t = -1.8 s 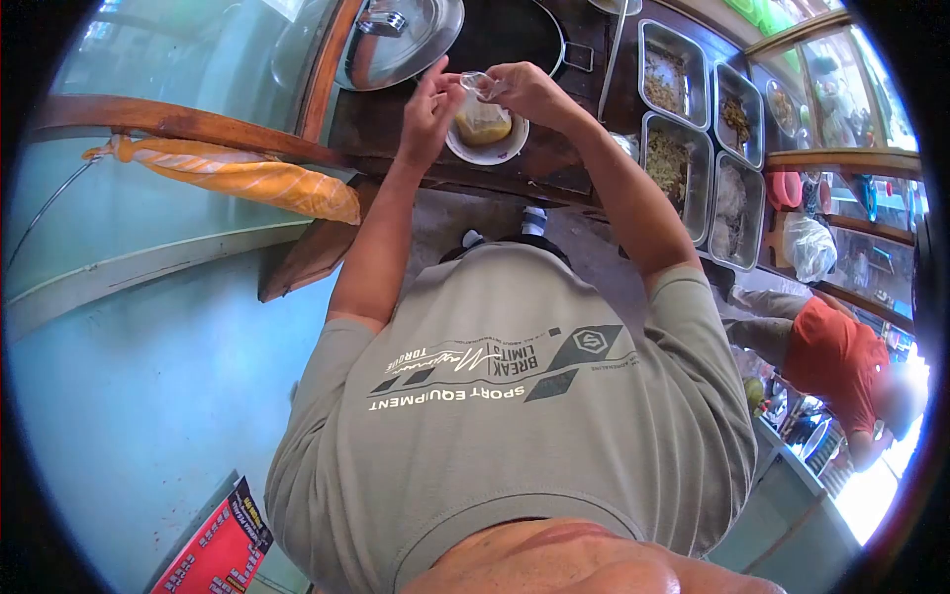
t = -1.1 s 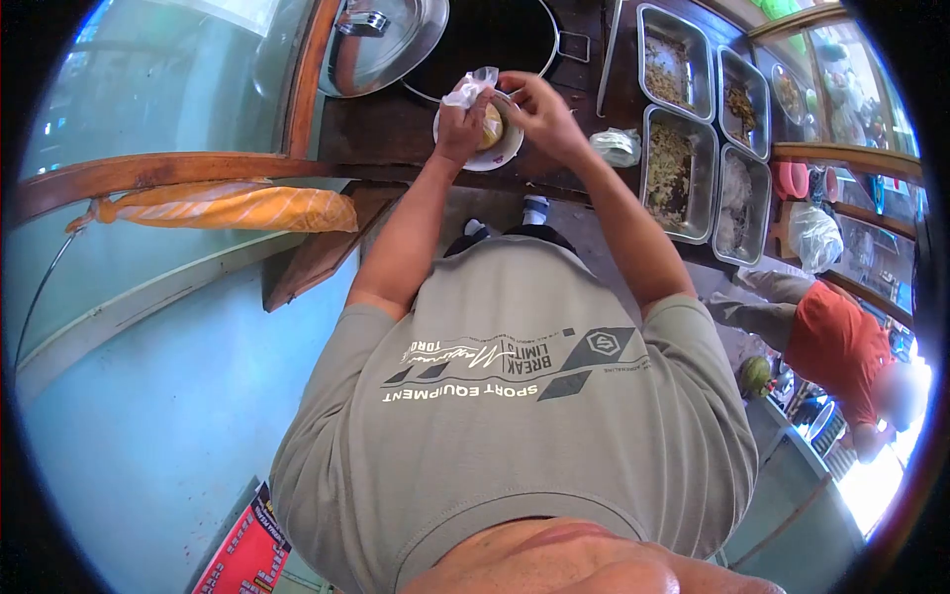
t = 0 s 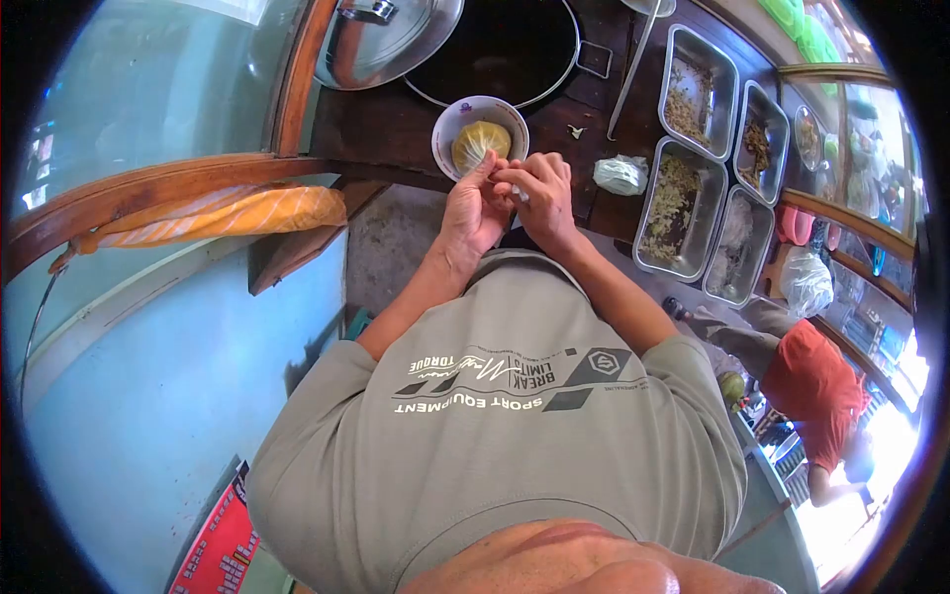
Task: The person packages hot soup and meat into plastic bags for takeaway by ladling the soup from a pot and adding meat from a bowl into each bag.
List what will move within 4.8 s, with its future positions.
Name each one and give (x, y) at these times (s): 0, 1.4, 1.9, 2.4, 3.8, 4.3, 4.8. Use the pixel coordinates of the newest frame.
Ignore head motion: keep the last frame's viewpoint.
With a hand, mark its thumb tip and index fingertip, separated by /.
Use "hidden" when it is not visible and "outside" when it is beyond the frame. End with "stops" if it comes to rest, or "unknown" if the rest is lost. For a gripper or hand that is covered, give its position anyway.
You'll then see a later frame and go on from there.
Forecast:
left hand: (476, 156)/(499, 159) (470, 153)/(463, 147) (468, 146)/(462, 140) (459, 145)/(453, 137) (469, 150)/(460, 147) stops
right hand: (498, 190)/(500, 181) (481, 145)/(475, 139) (471, 137)/(469, 128) (466, 140)/(459, 123) (473, 142)/(476, 118) (474, 141)/(471, 128) (475, 137)/(472, 128)

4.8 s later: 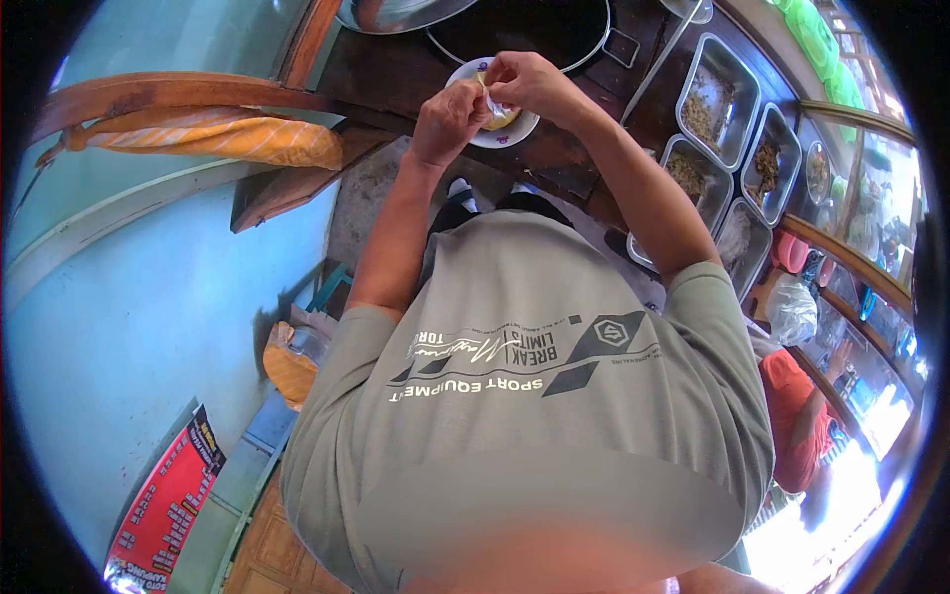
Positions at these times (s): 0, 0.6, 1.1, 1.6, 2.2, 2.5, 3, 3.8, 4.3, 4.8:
clear plastic soup bag: (497, 110) (494, 110) (488, 102) (496, 104) (508, 109) (505, 113) (709, 201) (812, 379) (811, 331) (790, 306)
left hand: (487, 99)/(478, 93) (491, 95)/(483, 80) (511, 95)/(500, 82) (513, 98)/(504, 90) (504, 87)/(501, 80) (508, 90)/(510, 84) (637, 138)/(653, 102) (778, 325)/(790, 346) (789, 321)/(788, 326) (787, 314)/(792, 319)
right hand: (490, 93)/(488, 84) (492, 87)/(500, 79) (501, 89)/(505, 81) (506, 86)/(505, 83) (516, 98)/(517, 83) (500, 98)/(509, 91) (723, 200)/(734, 198) (821, 384)/(822, 384) (821, 333)/(822, 333) (795, 313)/(793, 314)

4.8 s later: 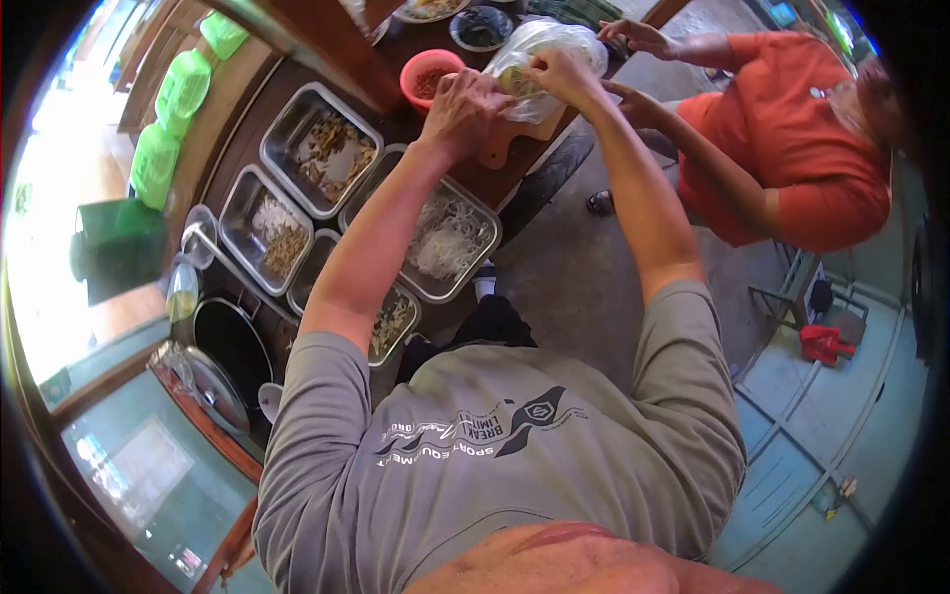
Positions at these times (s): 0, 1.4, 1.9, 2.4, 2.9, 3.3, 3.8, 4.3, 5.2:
translucent plastic pouring scoop: (183, 288) (183, 288) (183, 288) (183, 288) (183, 288) (186, 292) (189, 276) (253, 333) (281, 322)
left hand: (501, 117)/(513, 102) (268, 416)/(263, 410) (265, 420)/(264, 413) (266, 417)/(263, 411) (277, 428)/(284, 429) (277, 432)/(281, 434) (278, 429)/(282, 433) (281, 428)/(282, 433) (277, 435)/(276, 435)
right hand: (528, 72)/(537, 70) (292, 420)/(290, 420) (289, 418)/(282, 420) (294, 415)/(289, 415) (289, 422)/(285, 420) (194, 332)/(184, 322) (187, 311)/(192, 298) (229, 347)/(230, 337) (262, 328)/(263, 323)

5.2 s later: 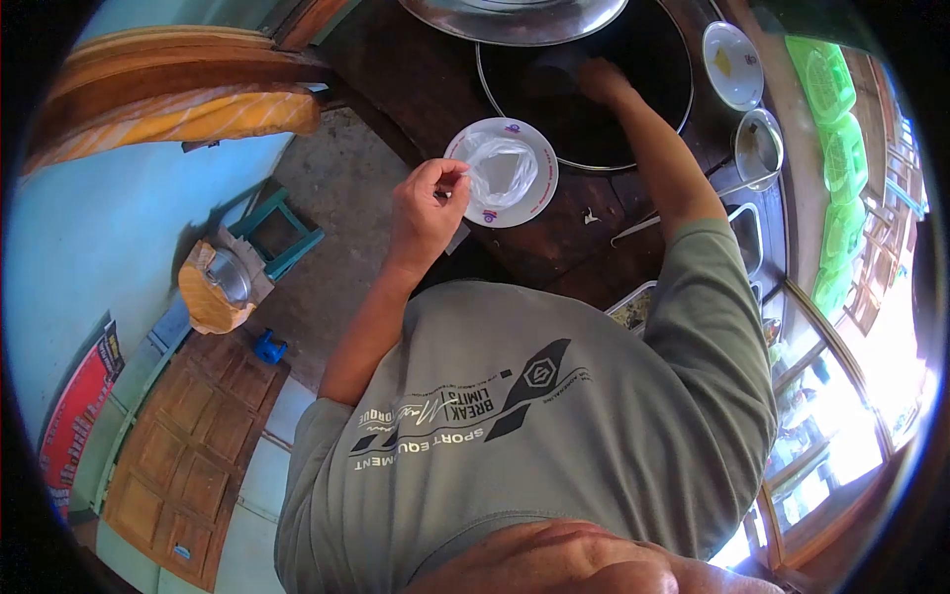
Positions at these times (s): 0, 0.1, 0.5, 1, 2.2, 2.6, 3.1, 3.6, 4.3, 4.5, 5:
translucent plastic pouring scoop: (554, 71) (559, 71) (564, 71) (561, 73) (581, 197) (570, 208) (559, 211) (546, 213) (572, 206) (659, 155) (734, 77)
right hand: (582, 80)/(582, 76) (587, 76)/(589, 74) (585, 74)/(589, 73) (596, 83)/(599, 84) (654, 209)/(668, 203) (635, 219)/(648, 204) (625, 229)/(636, 227) (591, 241)/(608, 237) (638, 236)/(643, 226) (710, 210)/(699, 207) (740, 109)/(738, 108)

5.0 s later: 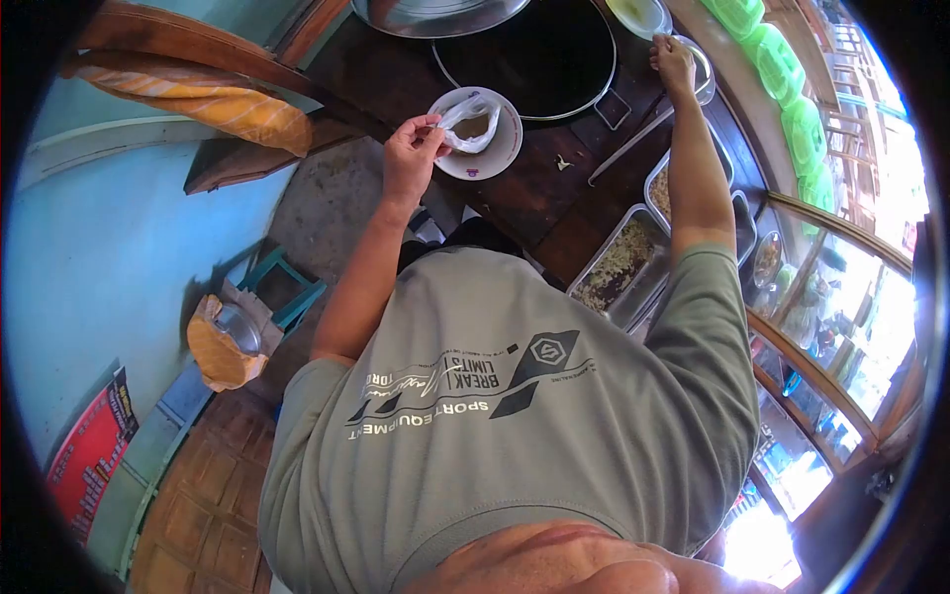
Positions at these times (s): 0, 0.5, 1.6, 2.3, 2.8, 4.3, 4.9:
translucent plastic pouring scoop: (638, 13) (650, 30) (650, 30) (650, 30) (639, 10) (508, 75) (511, 72)
left hand: (440, 129)/(441, 120) (444, 131)/(444, 117) (457, 104)/(451, 108) (456, 135)/(448, 130) (451, 131)/(448, 130) (443, 127)/(447, 127) (447, 123)/(450, 124)
right hand: (652, 35)/(653, 38) (504, 123)/(518, 123) (512, 118)/(495, 120) (527, 119)/(519, 118) (653, 34)/(653, 37) (523, 78)/(517, 61) (545, 66)/(548, 69)

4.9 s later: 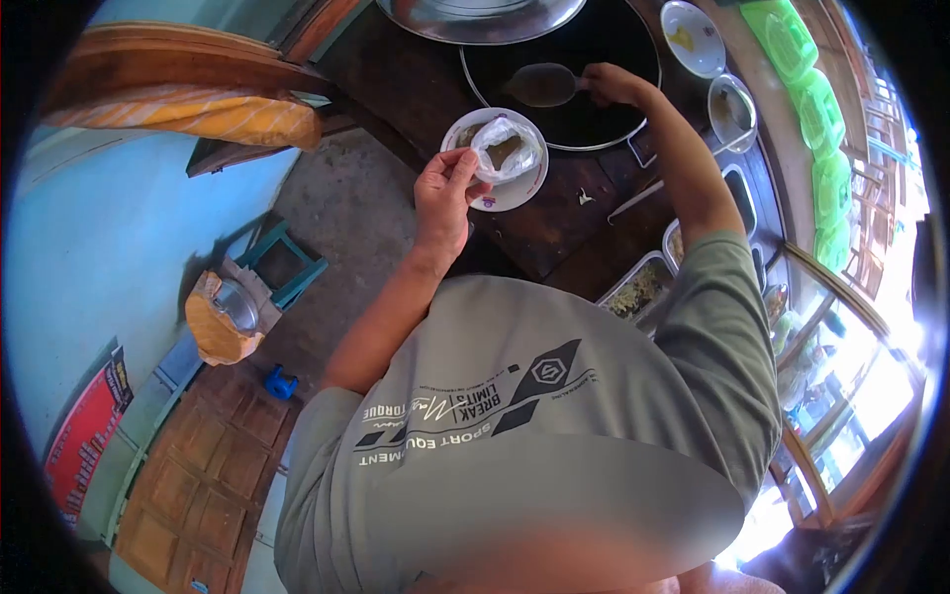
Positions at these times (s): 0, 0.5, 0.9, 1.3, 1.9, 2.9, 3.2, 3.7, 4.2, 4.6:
translucent plastic pouring scoop: (543, 85) (611, 113) (590, 146) (573, 150) (570, 147) (549, 155) (544, 155) (533, 165) (641, 114) (699, 66)
right hand: (581, 84)/(584, 86) (678, 113)/(685, 125) (662, 128)/(674, 142) (644, 129)/(657, 132) (638, 125)/(654, 124) (607, 142)/(623, 135) (598, 160)/(611, 149) (592, 212)/(603, 200) (688, 163)/(683, 159) (706, 74)/(710, 74)

